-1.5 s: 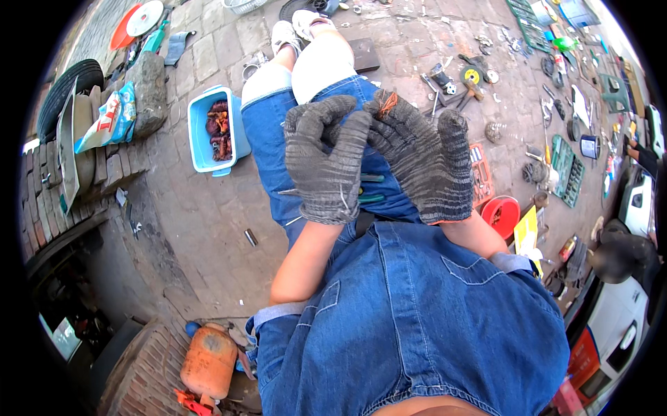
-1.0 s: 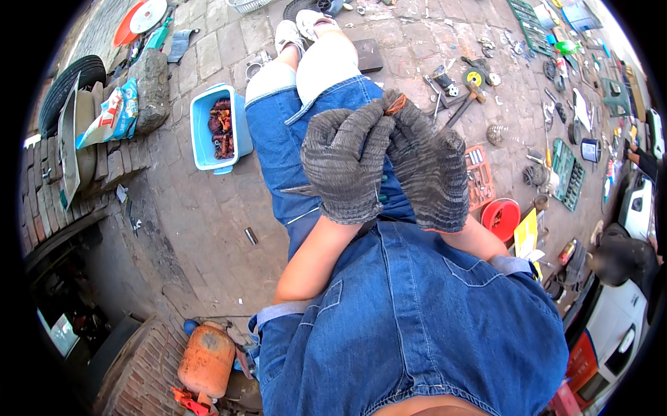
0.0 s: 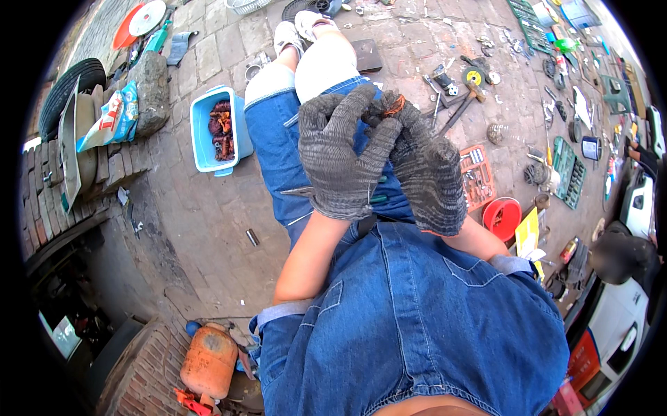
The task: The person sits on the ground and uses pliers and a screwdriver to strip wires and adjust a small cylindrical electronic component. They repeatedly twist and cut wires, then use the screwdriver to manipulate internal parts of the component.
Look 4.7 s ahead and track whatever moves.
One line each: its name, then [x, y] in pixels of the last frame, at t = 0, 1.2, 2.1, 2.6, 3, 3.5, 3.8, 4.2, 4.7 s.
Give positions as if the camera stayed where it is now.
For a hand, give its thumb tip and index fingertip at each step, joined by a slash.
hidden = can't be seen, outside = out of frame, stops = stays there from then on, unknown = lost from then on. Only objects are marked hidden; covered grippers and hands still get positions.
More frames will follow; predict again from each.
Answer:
small coil of copper wire: [395, 106] [394, 104] [400, 120] [400, 134] [378, 163] [390, 158] [393, 146] [398, 137] [401, 147]
left hand: [390, 125]/[369, 93] [391, 132]/[382, 118] [370, 122]/[380, 88] [369, 152]/[388, 124] [366, 151]/[380, 128] [365, 138]/[374, 118] [357, 101]/[356, 73] [387, 154]/[375, 132] [380, 140]/[390, 140]
right hand: [414, 138]/[388, 102] [438, 127]/[390, 101] [394, 139]/[387, 122] [403, 147]/[385, 137] [416, 131]/[368, 142] [407, 161]/[385, 165] [416, 143]/[400, 146] [416, 128]/[401, 134] [427, 148]/[402, 137]

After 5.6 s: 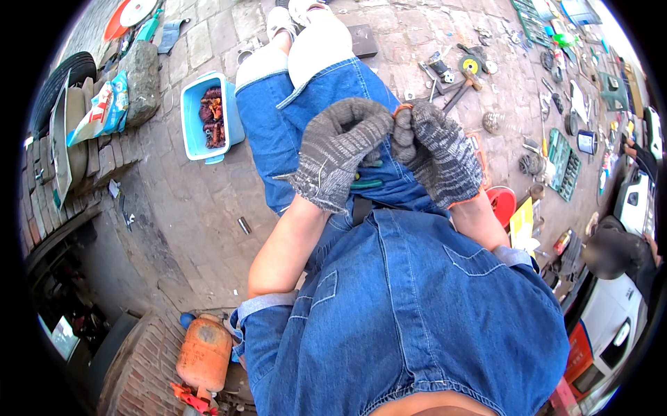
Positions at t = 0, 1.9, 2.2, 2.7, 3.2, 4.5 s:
small coil of copper wire: [402, 108] [372, 117] [372, 124] [377, 140] [376, 120] hidden
left hand: [386, 121]/[385, 116] [361, 117]/[353, 103] [357, 117]/[361, 93] [344, 142]/[378, 129] [363, 119]/[366, 99] [349, 127]/[376, 111]
right hand: [421, 112]/[406, 109] [383, 139]/[370, 118] [391, 144]/[370, 126] [387, 147]/[368, 137] [383, 138]/[370, 119] [376, 125]/[368, 112]

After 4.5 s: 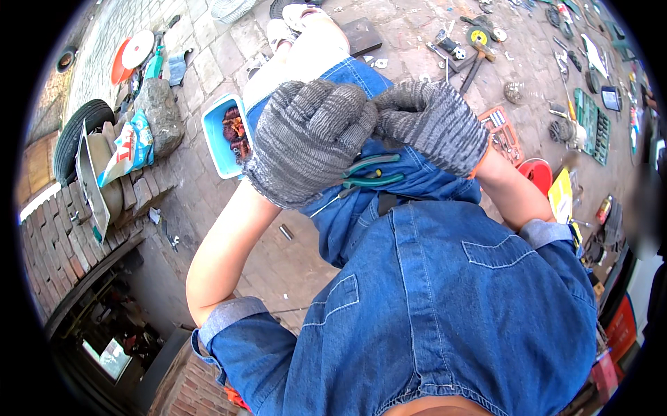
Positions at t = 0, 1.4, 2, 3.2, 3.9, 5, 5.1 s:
small coil of copper wire: hidden [362, 110] [371, 107] [382, 117] [410, 67] [392, 79] [393, 87]
left hand: [352, 130]/[372, 111] [347, 112]/[344, 99] [346, 97]/[342, 83] [343, 86]/[344, 74] [386, 126]/[386, 113] [378, 109]/[371, 90] [372, 90]/[369, 75]
right hand: [379, 123]/[371, 111] [384, 151]/[361, 108] [391, 142]/[367, 105] [402, 143]/[375, 120] [452, 115]/[401, 68] [408, 129]/[394, 79] [421, 124]/[389, 85]

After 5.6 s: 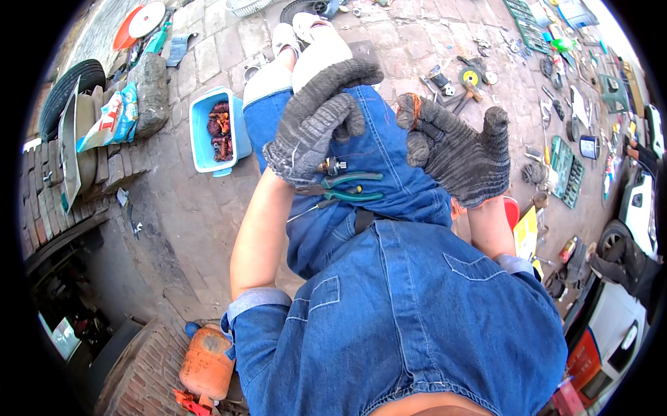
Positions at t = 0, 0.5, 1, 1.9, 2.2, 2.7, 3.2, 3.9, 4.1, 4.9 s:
small coil of copper wire: [416, 107] [419, 107] [407, 111] [403, 94] [401, 107] [398, 126] [427, 127] [458, 129] [437, 136] [449, 106]
left hand: [355, 99]/[367, 70] [375, 117]/[374, 88] [393, 114]/[399, 92] [380, 117]/[379, 104] [382, 118]/[383, 103] [381, 119]/[381, 104] [401, 164]/[397, 151] [453, 166]/[447, 138] [432, 202]/[431, 189] [282, 209]/[277, 190]
right hand: [505, 109]/[409, 106] [504, 104]/[412, 102] [491, 101]/[404, 106] [420, 129]/[393, 97] [396, 144]/[390, 110] [402, 138]/[393, 128] [405, 180]/[400, 166] [460, 136]/[455, 128] [445, 144]/[436, 136] [458, 113]/[452, 106]

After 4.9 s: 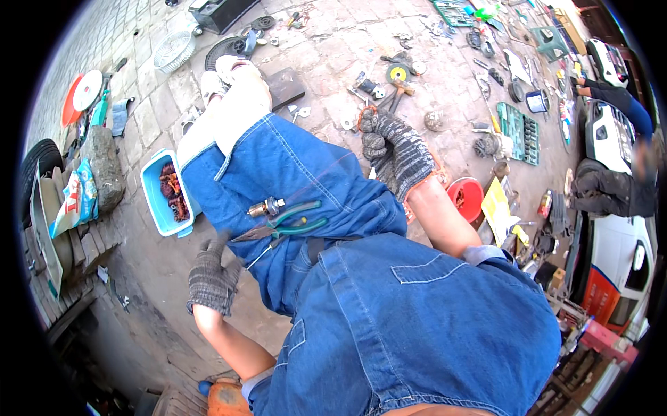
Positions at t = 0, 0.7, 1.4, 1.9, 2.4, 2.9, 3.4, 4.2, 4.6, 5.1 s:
small coil of copper wire: [366, 114] [279, 164] [291, 147] [296, 172] [292, 177] [295, 182] [300, 176] [340, 164] [355, 178] [370, 140]
left hand: [238, 257]/[229, 240] [330, 211]/[330, 190] [274, 182]/[270, 170] [252, 166]/[248, 151] [249, 167]/[254, 151] [256, 161]/[261, 145] [261, 158]/[260, 147] [321, 178]/[323, 170] [339, 163]/[339, 146] [395, 188]/[397, 169]
right hand: [376, 118]/[369, 113] [291, 174]/[280, 167] [299, 153]/[289, 149] [309, 177]/[300, 177] [306, 179]/[296, 179] [310, 159]/[295, 174] [306, 184]/[301, 183] [344, 184]/[340, 161] [365, 190]/[351, 181] [377, 102]/[369, 91]

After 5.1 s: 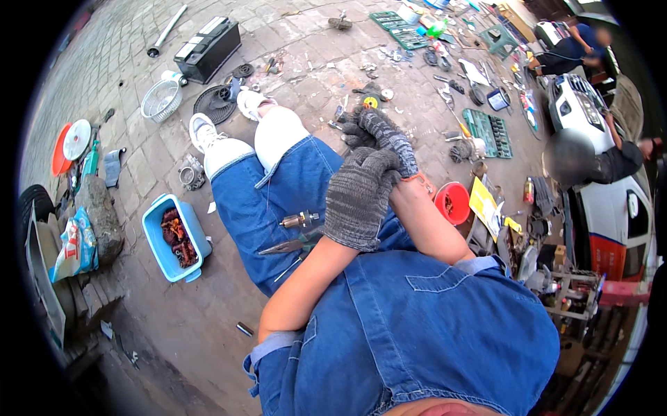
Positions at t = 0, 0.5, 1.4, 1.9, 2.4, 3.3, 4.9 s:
small coil of copper wire: [368, 143] [372, 117] [345, 137] [353, 117] [348, 123] [333, 127] [374, 163]
left hand: [395, 177]/[394, 161] [403, 182]/[397, 151] [334, 139]/[329, 111] [332, 149]/[329, 142] [350, 163]/[348, 149] [321, 158]/[314, 151] [315, 174]/[316, 171]
right hand: [365, 116]/[357, 110] [379, 129]/[365, 122] [362, 135]/[344, 138] [361, 125]/[348, 121] [360, 130]/[346, 132] [345, 185]/[337, 129] [379, 156]/[363, 153]

